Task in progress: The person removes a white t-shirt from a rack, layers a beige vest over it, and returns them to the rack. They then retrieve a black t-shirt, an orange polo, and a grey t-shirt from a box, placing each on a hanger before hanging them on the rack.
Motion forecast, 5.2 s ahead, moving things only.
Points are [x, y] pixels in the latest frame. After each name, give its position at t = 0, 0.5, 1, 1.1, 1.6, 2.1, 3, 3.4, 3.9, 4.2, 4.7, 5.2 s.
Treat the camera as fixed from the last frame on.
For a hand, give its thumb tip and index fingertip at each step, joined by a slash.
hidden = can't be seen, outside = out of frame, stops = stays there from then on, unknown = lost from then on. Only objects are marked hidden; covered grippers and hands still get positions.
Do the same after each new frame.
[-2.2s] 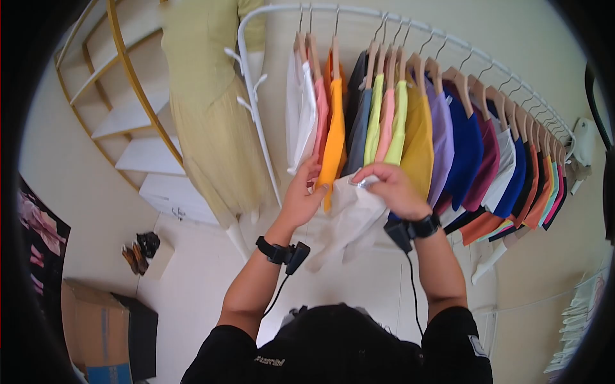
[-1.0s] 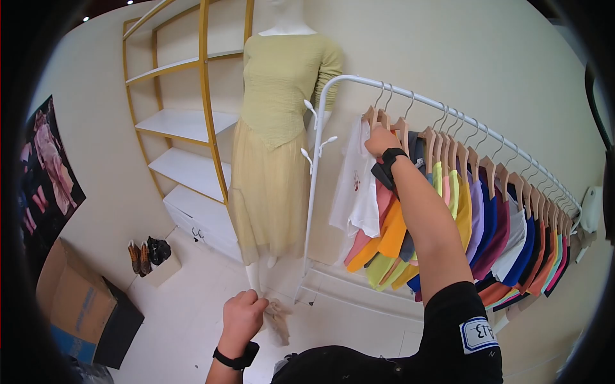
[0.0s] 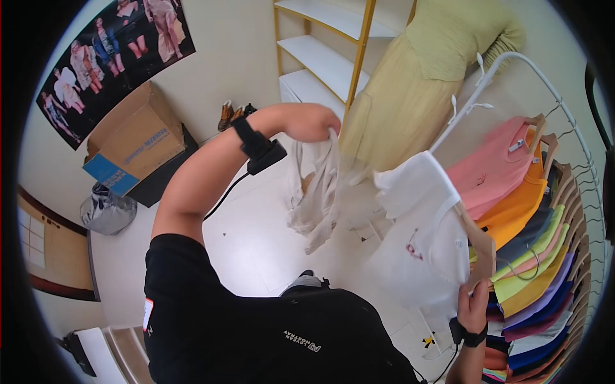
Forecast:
beige vest: [315, 190] [324, 164] [391, 137] [381, 133] [386, 146] [388, 182] [358, 183] [381, 193] [357, 177] [341, 187] [342, 201] [394, 214]
white 1997 t-shirt: [423, 240] [351, 226] [374, 203] [384, 203] [402, 198] [406, 228] [329, 258] [353, 229] [334, 239] [312, 243] [315, 249] [361, 216]
wooden hanger: [482, 250] [419, 225] [439, 197] [444, 198] [469, 202] [454, 213] [334, 198] [335, 158] [330, 170] [305, 177] [296, 179] [347, 142]
left hand: [324, 135]/[335, 135] [360, 109]/[373, 102] [355, 124]/[362, 119] [346, 114]/[354, 108] [331, 164]/[348, 154] [397, 122]/[424, 105] [369, 120]/[371, 110] [337, 101]/[340, 90] [350, 104]/[351, 97] [335, 107]/[335, 100] [325, 111]/[323, 99] [309, 101]/[317, 97]
right hand: [464, 289]/[471, 279] [405, 266]/[417, 257] [418, 236]/[429, 222] [423, 236]/[433, 224] [440, 238]/[450, 238] [429, 246]/[438, 248] [348, 233]/[364, 221] [413, 235]/[411, 233] [346, 236]/[361, 206] [329, 252]/[327, 238] [346, 247]/[345, 224] [447, 240]/[437, 218]

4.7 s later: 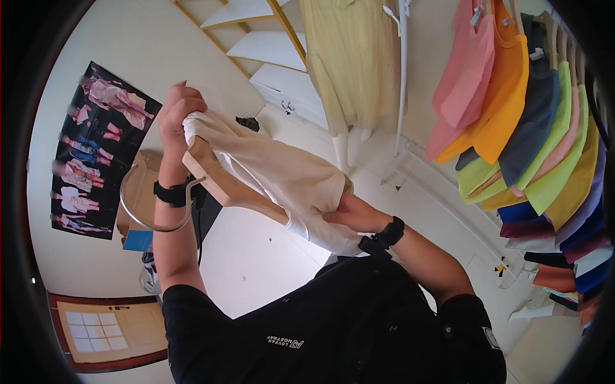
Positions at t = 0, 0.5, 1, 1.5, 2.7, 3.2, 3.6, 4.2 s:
beige vest: [283, 173] [332, 163] [338, 147] [345, 123] [372, 137] [358, 140] [300, 148] [309, 198]
white 1997 t-shirt: [303, 226] [322, 178] [315, 124] [326, 113] [403, 121] [372, 132] [330, 153] [324, 185]
wooden hanger: [219, 180] [260, 119] [280, 54] [270, 47] [394, 14] [379, 7] [333, 38] [300, 92]
left hand: [209, 113]/[201, 107] [207, 109]/[208, 104] [233, 101]/[236, 93] [244, 105]/[247, 97] [313, 101]/[314, 91] [336, 120]/[335, 111] [397, 200]/[390, 177] [344, 182]/[337, 166]
right hand: [327, 212]/[318, 190] [418, 163]/[397, 141] [372, 169]/[365, 140] [439, 102]/[446, 73] [472, 61]/[465, 43] [436, 66]/[431, 56] [364, 111]/[358, 94] [301, 107]/[307, 110]

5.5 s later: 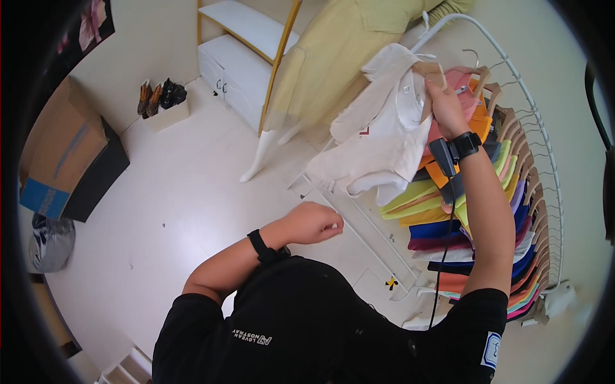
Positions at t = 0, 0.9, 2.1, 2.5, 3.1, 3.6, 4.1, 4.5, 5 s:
beige vest: [370, 144] [376, 202] [379, 196] [379, 198] [386, 183] [393, 176] [405, 202] [392, 173] [400, 132]
white 1997 t-shirt: [384, 130] [380, 192] [381, 191] [375, 201] [382, 174] [393, 172] [394, 187] [381, 142] [382, 108]
wooden hanger: [430, 72] [457, 130] [465, 158] [463, 163] [489, 144] [490, 136] [482, 143] [480, 82] [459, 18]
left hand: [338, 237]/[340, 232] [378, 106]/[378, 93] [400, 93]/[401, 90] [404, 129]/[407, 118] [389, 115]/[387, 94] [395, 124]/[387, 128] [434, 122]/[433, 102] [430, 74]/[412, 59] [411, 21]/[387, 12]
right hand: [429, 79]/[422, 77] [470, 150]/[460, 142] [481, 179]/[481, 170] [480, 182]/[478, 172] [503, 169]/[502, 159] [505, 160]/[504, 154] [499, 164]/[494, 159] [497, 188]/[497, 173] [487, 175]/[497, 160]

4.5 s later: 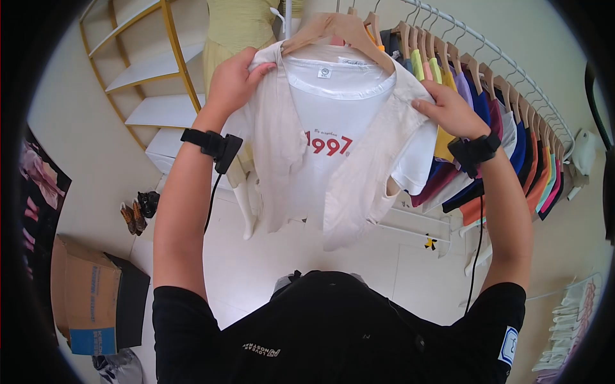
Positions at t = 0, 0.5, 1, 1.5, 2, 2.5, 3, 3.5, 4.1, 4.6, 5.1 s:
beige vest: [327, 158] [311, 121] [295, 112] [288, 138] [325, 174] [329, 109] [330, 104] [326, 100] [326, 100] hidden hidden
white 1997 t-shirt: [325, 134] [307, 107] [296, 98] [298, 117] [328, 168] [365, 90] [365, 84] [358, 87] [360, 85] hidden hidden
wooden hanger: [336, 27] outside outside [287, 14] [316, 59] [350, 7] [342, 14] [337, 15] [337, 15] hidden hidden
left hand: [274, 65]/[255, 66] [229, 42]/[214, 50] [207, 41]/[192, 49] [221, 47]/[208, 46] [243, 151]/[228, 131] [274, 317]/[272, 318] [253, 289]/[254, 289] [259, 300]/[260, 301] [303, 368]/[305, 370] unknown
right hand: [415, 102]/[409, 88] [406, 97]/[407, 76] [429, 72]/[432, 67] [355, 84]/[350, 82] [360, 120]/[346, 123] [354, 30]/[352, 40] [348, 51]/[354, 52] [394, 116]/[400, 109] [381, 268]/[381, 268] unknown

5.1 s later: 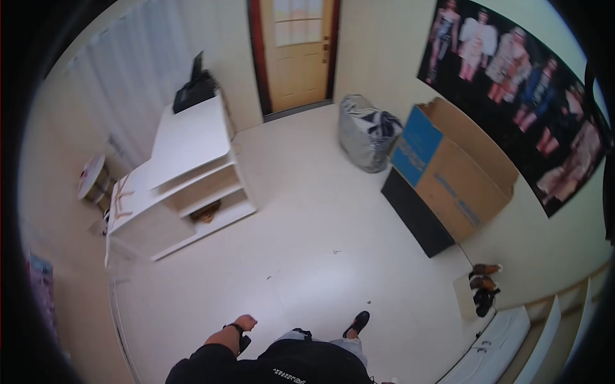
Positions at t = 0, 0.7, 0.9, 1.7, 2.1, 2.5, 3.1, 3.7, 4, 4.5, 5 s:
bunch of yellow, pink and navy clothes: hidden [447, 150] [447, 150] [447, 150] [433, 158] [442, 149] [450, 152] [450, 139] [452, 134] [454, 126] [458, 119]
left hand: [258, 321]/[255, 327] [335, 275]/[332, 278] [328, 296]/[323, 298] [345, 241]/[341, 245] [384, 209]/[380, 214] [384, 195]/[380, 200] [382, 198]/[378, 203] [371, 224]/[366, 230] stops
right hand: [383, 381]/[381, 383] [458, 269]/[458, 269] [479, 226]/[478, 225] [459, 147]/[458, 147] [420, 169]/[420, 168] [443, 171]/[442, 166] [451, 177]/[450, 175] [447, 167]/[448, 170] [452, 165]/[452, 165] [442, 164]/[444, 161] [444, 159]/[446, 161]

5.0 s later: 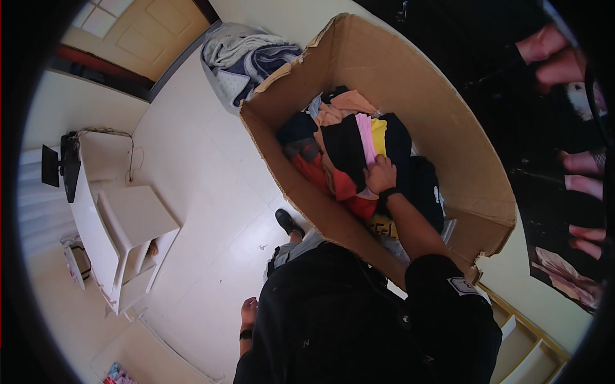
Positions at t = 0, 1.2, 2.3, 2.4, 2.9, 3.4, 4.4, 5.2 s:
black t-shirt: [344, 149] [343, 144] [128, 335] [129, 338] [120, 347] [100, 336] [109, 359] [109, 349]
left hand: [252, 300]/[254, 297] [229, 251]/[239, 229] [143, 303]/[142, 295] [143, 308]/[140, 302] [135, 323]/[128, 325] [123, 338]/[121, 335] [132, 360]/[132, 359] [134, 369]/[135, 369]
right hand: [366, 171]/[370, 169] [354, 177]/[338, 167] [140, 299]/[138, 295] [132, 306]/[131, 303] [120, 327]/[117, 328] [103, 308]/[101, 306] [117, 331]/[118, 331] [105, 286]/[105, 282]

